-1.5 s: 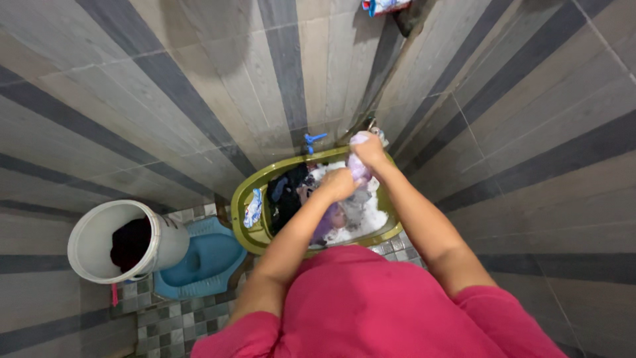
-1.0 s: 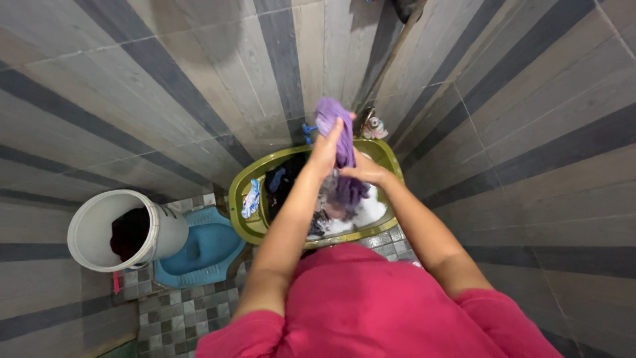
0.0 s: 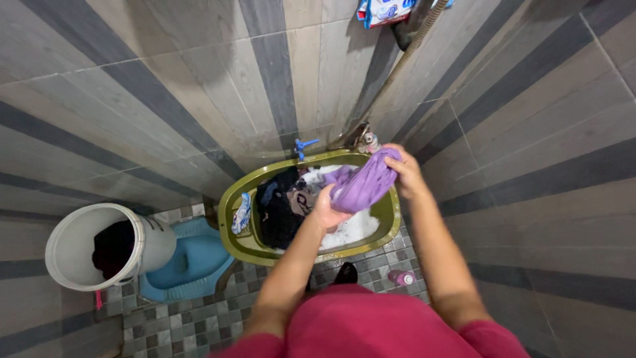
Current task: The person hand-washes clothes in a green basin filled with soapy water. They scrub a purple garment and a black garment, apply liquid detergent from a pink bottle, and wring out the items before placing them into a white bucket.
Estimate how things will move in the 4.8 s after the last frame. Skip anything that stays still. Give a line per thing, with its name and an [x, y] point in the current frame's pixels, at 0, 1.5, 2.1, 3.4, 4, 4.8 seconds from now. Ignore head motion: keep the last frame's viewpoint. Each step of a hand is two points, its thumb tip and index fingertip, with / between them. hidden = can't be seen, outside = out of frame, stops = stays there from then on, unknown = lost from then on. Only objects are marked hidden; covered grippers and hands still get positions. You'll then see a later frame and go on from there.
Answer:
purple garment: [366, 182] [334, 192] [311, 202] [131, 267] [110, 257] [110, 257]
black garment: [279, 223] [279, 223] [279, 223] [279, 223] [266, 225] [251, 227]
left hand: [340, 183]/[356, 184] [348, 208]/[335, 206] [313, 219]/[303, 209] [91, 300]/[109, 289] [108, 290]/[118, 286] [259, 244]/[260, 245]
right hand: [380, 166]/[378, 154] [323, 174]/[328, 167] [322, 181]/[315, 178] [129, 252]/[113, 243] [102, 272]/[89, 263] [280, 234]/[276, 218]

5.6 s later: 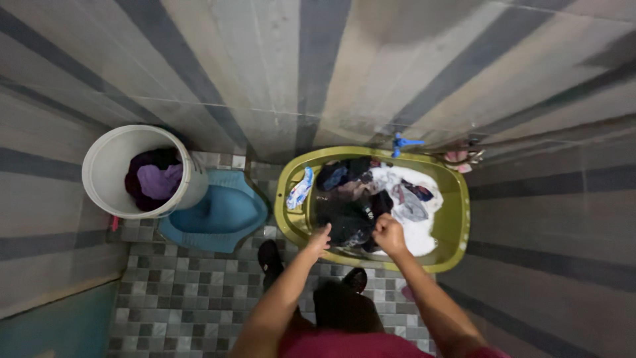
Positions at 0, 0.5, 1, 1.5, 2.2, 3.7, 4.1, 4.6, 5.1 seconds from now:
black garment: [354, 220] [417, 220] [408, 221] [422, 224] [397, 215] [373, 233] [376, 227] [415, 242] [432, 221]
left hand: [332, 221]/[329, 226] [378, 206]/[389, 214] [385, 192]/[371, 192] [394, 188]/[379, 193] [375, 237]/[376, 215] [366, 255]/[345, 228] [367, 220]/[365, 227] [395, 234]/[394, 224] [417, 215]/[396, 190]
right hand: [376, 231]/[381, 231] [440, 235]/[450, 230] [431, 226]/[429, 215] [449, 220]/[444, 212] [392, 225]/[400, 204] [381, 240]/[390, 248] [375, 242]/[377, 238] [402, 212]/[399, 205] [438, 188]/[438, 182]

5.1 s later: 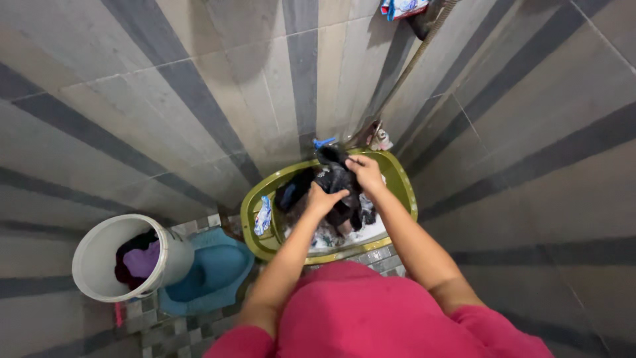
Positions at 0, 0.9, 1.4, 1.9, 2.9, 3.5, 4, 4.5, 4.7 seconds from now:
black garment: [338, 185] [352, 178] [353, 220] [343, 224] [335, 220] [345, 215] [341, 182] [355, 194] [344, 209]
left hand: [345, 192]/[323, 182] [324, 158]/[317, 161] [351, 209]/[350, 201] [348, 243]/[343, 213] [338, 230]/[333, 232] [343, 209]/[342, 219] [320, 162]/[340, 164] [356, 180]/[359, 181] [345, 180]/[352, 187]
right hand: [346, 164]/[345, 160] [386, 141]/[385, 136] [358, 208]/[361, 195] [359, 220]/[374, 209] [360, 216]/[363, 213] [353, 191]/[345, 197] [334, 183]/[334, 178] [363, 163]/[355, 158] [344, 175]/[344, 173]

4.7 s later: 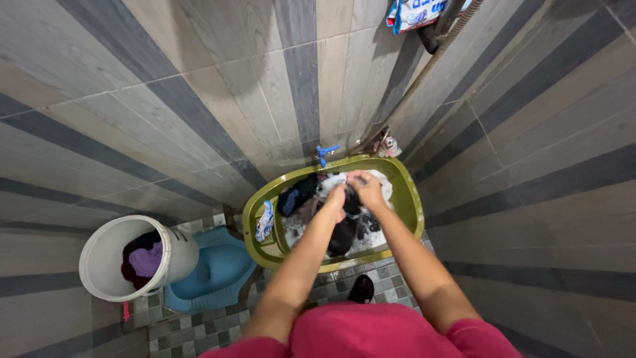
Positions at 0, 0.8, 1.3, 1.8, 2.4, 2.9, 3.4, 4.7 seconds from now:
black garment: [347, 215] [344, 216] [347, 199] [355, 212] [339, 205] [349, 221] [359, 237] [357, 239]
left hand: [349, 184]/[356, 191] [327, 195]/[351, 207] [342, 187]/[350, 190] [372, 218]/[372, 210] [357, 214]/[342, 207] [333, 214]/[327, 200] [342, 246]/[330, 231] [359, 231]/[362, 221]
right hand: [348, 180]/[348, 177] [340, 196]/[337, 186] [361, 175]/[361, 179] [354, 173]/[348, 164] [324, 186]/[330, 174] [369, 200]/[380, 192] [392, 230]/[388, 225] [371, 233]/[372, 232]

